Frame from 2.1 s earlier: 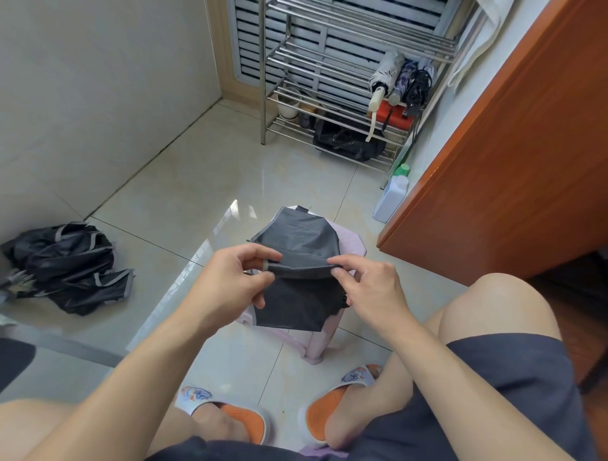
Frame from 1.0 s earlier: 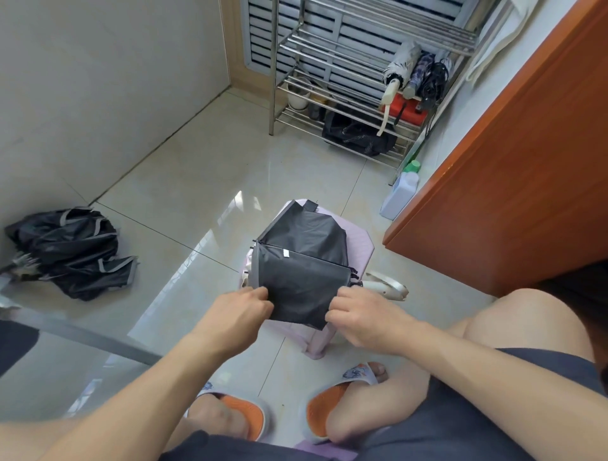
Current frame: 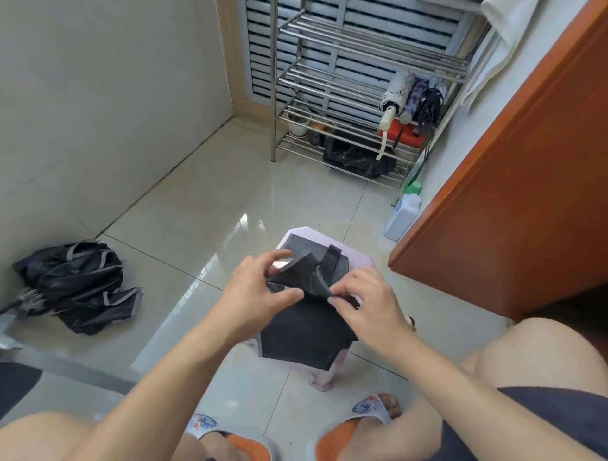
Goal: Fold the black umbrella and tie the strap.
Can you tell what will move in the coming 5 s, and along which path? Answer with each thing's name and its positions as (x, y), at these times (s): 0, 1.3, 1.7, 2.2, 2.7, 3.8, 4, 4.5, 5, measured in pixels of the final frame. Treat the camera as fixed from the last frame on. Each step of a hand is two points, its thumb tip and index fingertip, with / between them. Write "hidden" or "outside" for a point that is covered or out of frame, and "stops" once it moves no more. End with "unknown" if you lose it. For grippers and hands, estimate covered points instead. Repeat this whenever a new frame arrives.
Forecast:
black folding umbrella with white handle: (306, 299) (305, 314) (310, 306) (322, 284) (322, 281) (321, 282) stops
left hand: (301, 288)/(292, 252) (268, 287)/(267, 290) (270, 262)/(252, 254) (295, 284)/(285, 271) (292, 240)/(278, 214) (292, 277)/(288, 297) (284, 287)/(285, 299) (279, 303)/(281, 308) (269, 291)/(273, 311)
right hand: (331, 298)/(330, 296) (342, 317)/(342, 280) (357, 269)/(358, 262) (371, 239)/(375, 235) (367, 269)/(364, 256) (359, 306)/(354, 295) (365, 305)/(366, 298) (334, 276)/(338, 286) (345, 367)/(332, 369)

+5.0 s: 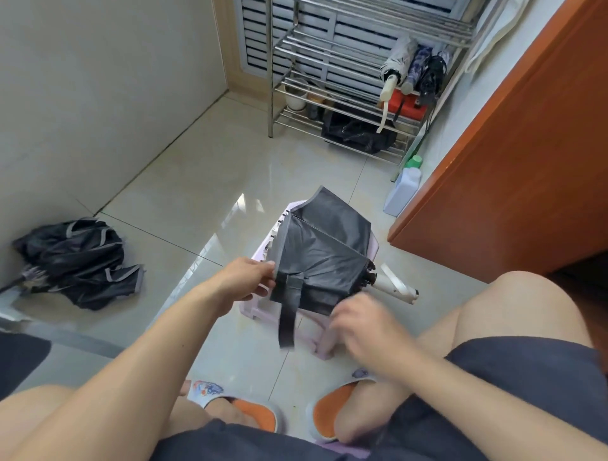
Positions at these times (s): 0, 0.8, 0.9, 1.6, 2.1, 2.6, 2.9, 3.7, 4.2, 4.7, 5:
black folding umbrella with white handle: (321, 255) (322, 245) (322, 240) (328, 240) (322, 244) (307, 264) (310, 262) (315, 259) stops
left hand: (273, 261)/(276, 280) (285, 276)/(281, 278) (283, 273)/(286, 279) (280, 272)/(279, 282) (277, 282)/(276, 292) (272, 286)/(270, 295) (275, 287)/(272, 301) (295, 266)/(293, 277) (298, 260)/(300, 270) (302, 248)/(306, 252) (301, 240)/(303, 245)
right hand: (348, 331)/(335, 334) (378, 289)/(397, 284) (374, 290)/(392, 288) (380, 273)/(369, 295) (374, 277)/(371, 289) (359, 294)/(371, 286) (362, 301)/(370, 293) (364, 296)/(363, 308) (352, 280)/(345, 274) (340, 271)/(341, 279) (345, 288)/(345, 284)

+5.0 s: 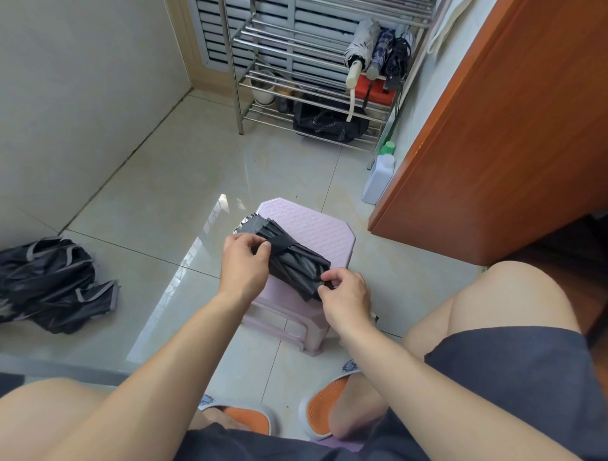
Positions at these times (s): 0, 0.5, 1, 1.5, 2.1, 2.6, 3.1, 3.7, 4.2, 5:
left hand: (270, 241)/(274, 245) (256, 239)/(264, 244) (252, 247)/(247, 238) (253, 246)/(250, 236) (250, 242)/(254, 239) (250, 244)/(252, 241) (250, 242)/(252, 238) (245, 247)/(245, 236) (247, 247)/(257, 237) (271, 243)/(257, 233)
right hand: (322, 284)/(321, 281) (335, 289)/(323, 281) (331, 276)/(328, 275) (335, 274)/(333, 279) (335, 282)/(329, 277) (321, 277)/(320, 268) (313, 280)/(324, 269) (334, 232)/(333, 220) (316, 189)/(311, 202) (281, 282)/(276, 277)

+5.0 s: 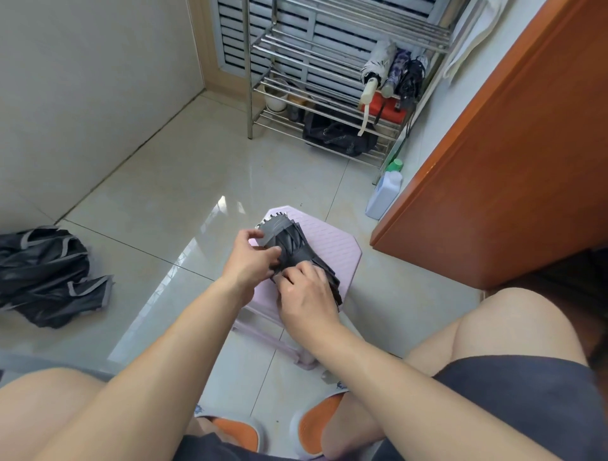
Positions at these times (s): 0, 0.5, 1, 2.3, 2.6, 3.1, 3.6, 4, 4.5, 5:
black folding umbrella with white handle: (296, 257) (298, 261) (303, 262) (291, 267) (293, 270) (290, 268) (288, 270) (287, 271) stops
left hand: (280, 252)/(266, 241) (291, 271)/(283, 278) (288, 272)/(279, 277) (281, 252)/(281, 260) (280, 247)/(281, 253) (277, 247)/(279, 256) (263, 250)/(251, 244) (266, 255)/(262, 263) (269, 232)/(256, 255) (260, 242)/(258, 251)
right hand: (287, 292)/(281, 286) (321, 310)/(314, 290) (335, 315)/(346, 323) (318, 293)/(323, 283) (323, 291)/(331, 293) (327, 278)/(333, 277) (296, 241)/(297, 250) (308, 229)/(297, 241) (309, 234)/(296, 244) (274, 262)/(283, 251)

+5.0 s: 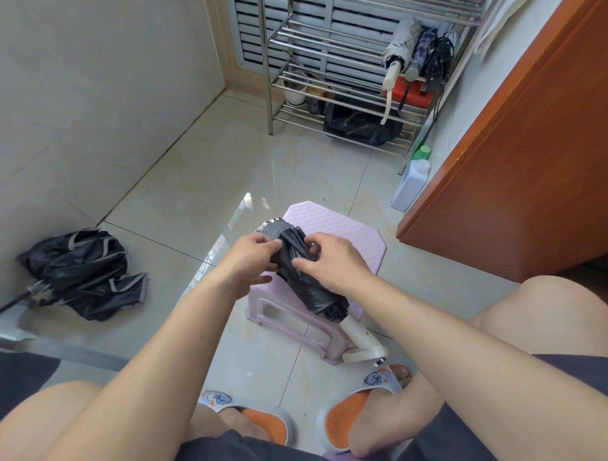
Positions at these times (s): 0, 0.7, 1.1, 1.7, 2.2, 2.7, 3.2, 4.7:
left hand: (281, 239)/(279, 248) (263, 254)/(267, 250) (289, 267)/(271, 257) (331, 306)/(297, 289) (267, 296)/(292, 275) (283, 279)/(272, 270) (266, 259)/(268, 262) (298, 279)/(281, 251)
right hand: (295, 259)/(304, 248) (301, 245)/(310, 259) (296, 247)/(307, 272) (304, 258)/(292, 262) (327, 297)/(320, 265) (316, 237)/(322, 241) (316, 217)/(324, 221) (349, 325)/(334, 309)

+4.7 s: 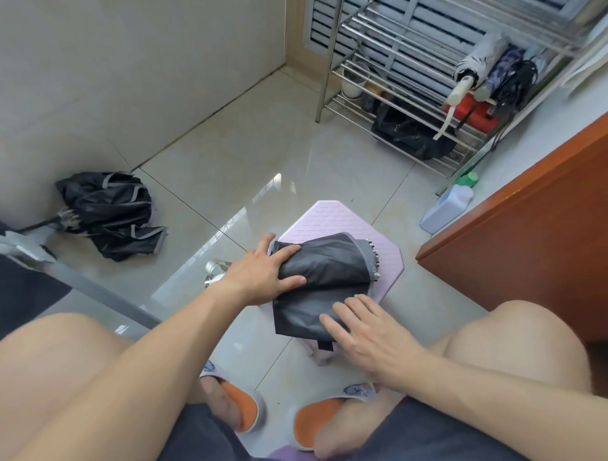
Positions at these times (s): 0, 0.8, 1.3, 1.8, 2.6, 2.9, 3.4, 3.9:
black folding umbrella with white handle: (323, 278) (314, 276) (320, 271) (321, 270) (311, 265) (311, 267) (320, 285) (319, 286)
left hand: (307, 278)/(297, 245) (293, 262)/(291, 245) (288, 254)/(290, 240) (289, 253)/(285, 236) (289, 259)/(267, 267) (294, 291)/(279, 271) (292, 287)/(279, 280) (246, 292)/(246, 281)
right hand: (345, 338)/(334, 317) (348, 258)/(355, 267) (312, 341)/(318, 343) (312, 356)/(319, 355) (317, 268)/(324, 277) (333, 258)/(337, 267) (334, 269)/(331, 267) (341, 280)/(340, 282)

